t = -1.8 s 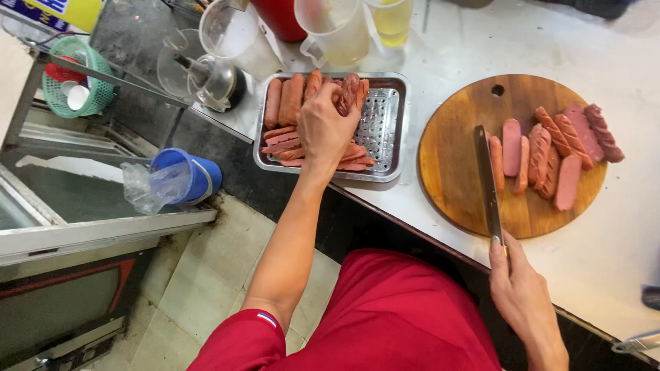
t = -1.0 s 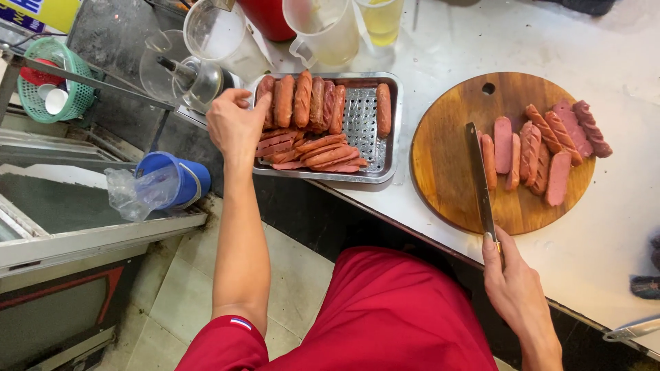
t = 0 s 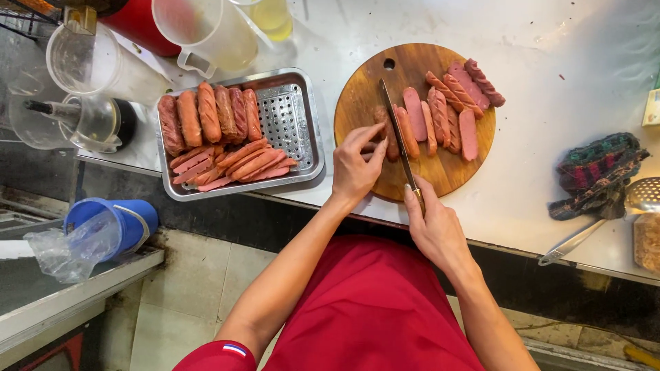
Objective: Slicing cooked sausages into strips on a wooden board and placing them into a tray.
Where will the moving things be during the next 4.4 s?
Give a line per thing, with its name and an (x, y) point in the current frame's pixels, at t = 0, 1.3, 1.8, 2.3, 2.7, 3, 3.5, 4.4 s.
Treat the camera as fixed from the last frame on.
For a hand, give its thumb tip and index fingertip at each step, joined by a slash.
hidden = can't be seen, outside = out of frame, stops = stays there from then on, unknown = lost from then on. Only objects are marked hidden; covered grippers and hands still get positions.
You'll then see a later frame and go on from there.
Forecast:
long kitchen knife: (401, 147) (395, 136) (402, 162) (398, 152) (395, 143) (391, 135) (404, 180) (400, 157)
orange-pink sausage: (387, 132) (387, 134) (389, 134) (387, 133) (385, 128) (383, 128) (389, 144) (364, 110)
left hand: (386, 140)/(380, 122) (382, 144)/(382, 124) (382, 145)/(382, 124) (380, 144)/(380, 123) (379, 143)/(378, 122) (378, 143)/(376, 123) (373, 141)/(362, 115) (369, 134)/(357, 116)
right hand: (409, 192)/(415, 175) (405, 188)/(413, 170) (413, 217)/(420, 199) (409, 203)/(415, 189) (404, 193)/(410, 180) (399, 186)/(407, 169) (413, 233)/(421, 213) (406, 204)/(412, 190)

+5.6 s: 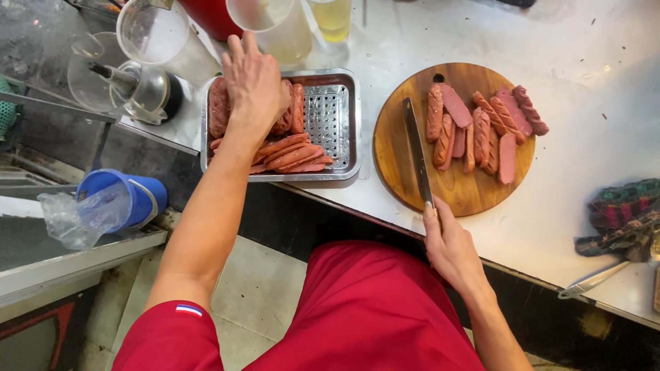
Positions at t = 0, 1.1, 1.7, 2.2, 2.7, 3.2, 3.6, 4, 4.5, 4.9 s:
long kitchen knife: (421, 165) (432, 157) (430, 148) (425, 147) (425, 167) (424, 158) (419, 147) (424, 178) (432, 177) (426, 161)
browned scored sausage: hidden (416, 148) (418, 139) (419, 140) (419, 139) (419, 135) (418, 133) (421, 133) (423, 122) (423, 122)
left hand: (276, 88)/(262, 80) (419, 122)/(404, 121) (411, 154)/(413, 135) (411, 153)/(412, 137) (410, 154)/(411, 139) (409, 154)/(410, 138) (407, 154)/(409, 138) (408, 152)/(408, 134) (355, 114)/(351, 103) (264, 77)/(253, 71)
right hand: (427, 210)/(429, 198) (436, 204)/(441, 191) (432, 200)/(437, 183) (427, 200)/(434, 184) (427, 223)/(433, 207) (425, 211)/(429, 197) (420, 200)/(426, 183) (428, 230)/(434, 214) (443, 230)/(445, 213) (440, 211)/(444, 196)

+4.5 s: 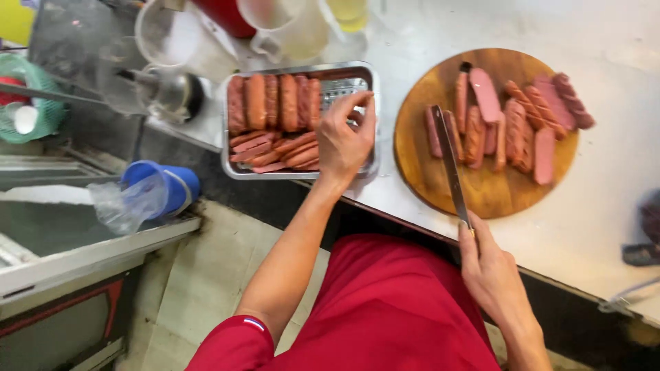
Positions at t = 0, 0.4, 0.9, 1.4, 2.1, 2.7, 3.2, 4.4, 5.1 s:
long kitchen knife: (453, 173) (446, 157) (443, 156) (443, 154) (438, 144) (439, 167) (435, 158) (500, 148) (517, 158)
purplish-red sausage: (302, 100) (302, 100) (354, 115) (407, 131) (427, 136) (431, 139) (428, 137) (432, 146) (421, 136)
left hand: (368, 106)/(364, 95) (271, 69)/(260, 64) (304, 84)/(286, 70) (413, 114)/(402, 102) (421, 149)/(422, 126) (420, 150)/(420, 123) (418, 152)/(419, 125) (444, 174)/(436, 129) (455, 175)/(447, 110)
right hand: (463, 231)/(466, 211) (460, 211)/(466, 194) (456, 213)/(459, 196) (450, 208)/(456, 191) (443, 203)/(452, 184) (442, 224)/(448, 204) (441, 213)/(447, 198) (480, 211)/(499, 189) (501, 203)/(517, 183)

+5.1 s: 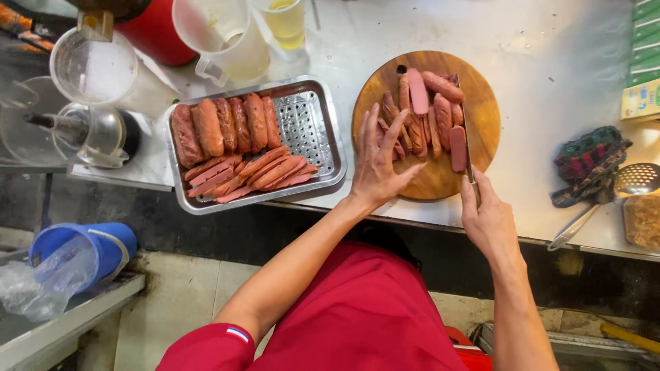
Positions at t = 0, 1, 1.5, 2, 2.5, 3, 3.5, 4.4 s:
long kitchen knife: (467, 144) (481, 136) (455, 149) (445, 142) (454, 139) (461, 134) (459, 131) (454, 134)
dark scored sausage half: (508, 88) (508, 88) (489, 100) (487, 108) (485, 117) (475, 117) (467, 117) (454, 115)
orange scored sausage half: (442, 87) (433, 95) stops
left hand: (421, 168)/(404, 112) (429, 177)/(428, 158) (430, 147)/(437, 122) (456, 149)/(455, 113) (446, 150)/(446, 124) (444, 151)/(448, 125) (443, 149)/(445, 121) (439, 151)/(441, 124)
right hand: (464, 185)/(471, 166) (481, 182)/(480, 169) (458, 187)/(461, 171) (449, 180)/(452, 165) (463, 184)/(456, 166) (474, 183)/(470, 169) (472, 180)/(468, 168) (467, 184)/(463, 174)

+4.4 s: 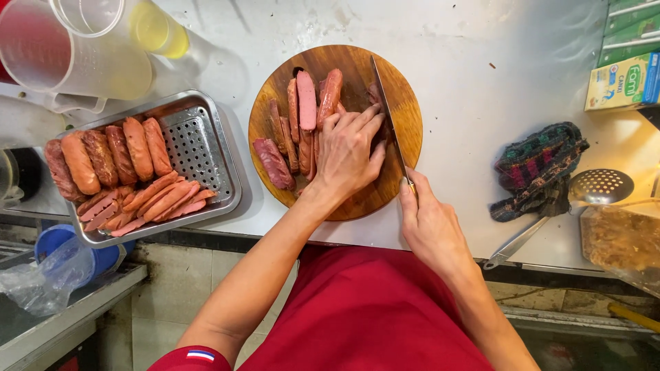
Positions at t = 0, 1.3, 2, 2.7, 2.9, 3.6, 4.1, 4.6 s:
long kitchen knife: (392, 126) (390, 138) (398, 122) (398, 129) (397, 127) (388, 125) (390, 133) (382, 110)
dark scored sausage half: (378, 108) (373, 112) (410, 113) stops
orange scored sausage half: (330, 96) (330, 96) (330, 96) (373, 107) (379, 108) (377, 115) stops
left hand: (380, 146)/(379, 113) (375, 144)/(375, 117) (376, 136)/(374, 111) (384, 124)/(371, 115) (384, 134)/(382, 123) (376, 143)/(375, 107) (375, 142)/(374, 107) (378, 148)/(372, 109)
right hand: (405, 187)/(409, 170) (403, 199)/(407, 183) (410, 185)/(416, 166) (411, 189)/(415, 174) (409, 187)/(413, 171) (402, 187)/(407, 167) (405, 196)/(409, 181) (397, 172)/(401, 153)

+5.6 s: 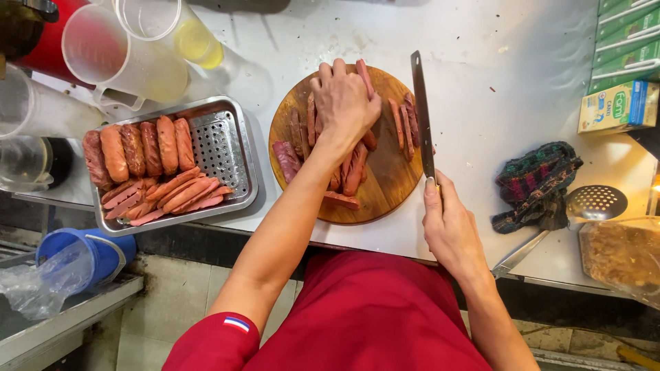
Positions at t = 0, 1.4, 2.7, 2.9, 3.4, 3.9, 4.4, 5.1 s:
long kitchen knife: (424, 124) (392, 139) (380, 130) (383, 141) (381, 130) (385, 140) (378, 142) (383, 137)
pink sausage half: (366, 82) (367, 119) (370, 117) (369, 116) (368, 116) (362, 113) (381, 118) (381, 118)
dark pink sausage half: hidden (339, 103) (339, 103) (339, 103) (339, 103) (339, 103) (343, 114) (360, 107)
left hand: (373, 98)/(359, 103) (368, 148)/(367, 127) (371, 145)/(370, 114) (370, 146)/(369, 115) (367, 146)/(369, 118) (369, 145)/(362, 110) (340, 106)/(324, 97) (370, 147)/(370, 131)
right hand: (429, 187)/(433, 173) (406, 194)/(410, 177) (395, 187)/(401, 170) (397, 198)/(403, 180) (395, 186)/(401, 170) (401, 195)/(406, 177) (397, 196)/(400, 182) (398, 190)/(401, 180)

